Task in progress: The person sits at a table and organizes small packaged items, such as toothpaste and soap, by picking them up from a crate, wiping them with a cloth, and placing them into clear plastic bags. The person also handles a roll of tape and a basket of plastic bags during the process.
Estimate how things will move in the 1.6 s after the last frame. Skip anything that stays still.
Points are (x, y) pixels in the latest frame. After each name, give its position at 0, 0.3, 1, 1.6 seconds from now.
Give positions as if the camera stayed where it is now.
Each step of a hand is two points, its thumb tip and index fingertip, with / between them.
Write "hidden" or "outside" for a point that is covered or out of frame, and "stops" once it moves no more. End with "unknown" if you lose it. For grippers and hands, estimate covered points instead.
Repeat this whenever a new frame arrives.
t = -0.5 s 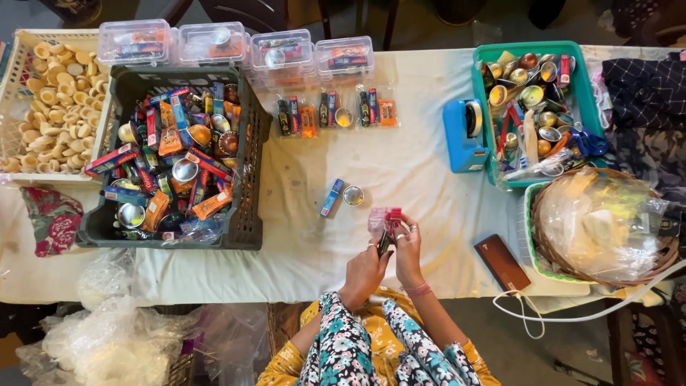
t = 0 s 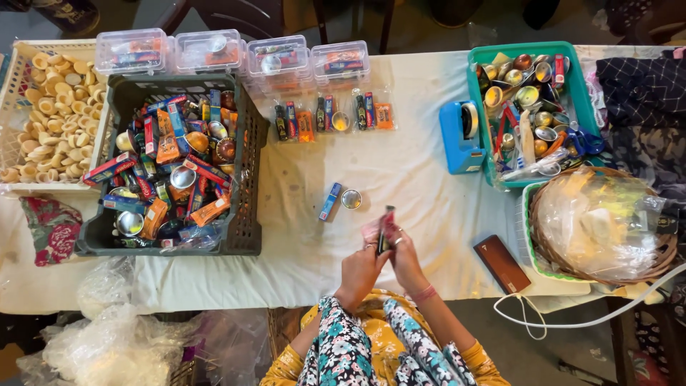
small dark green bottle: (383, 237) (396, 247) (392, 226) (383, 212)
small red toothpaste box: (390, 226) (405, 223) (395, 227) (386, 227)
small pink packet: (372, 231) (390, 223) (377, 234) (364, 231)
left hand: (391, 252)/(376, 255) (397, 267)/(387, 273) (387, 246)/(383, 263) (384, 243)/(364, 230)
right hand: (393, 228)/(383, 226) (408, 222)/(395, 213) (398, 233)/(386, 232) (388, 229)/(374, 222)

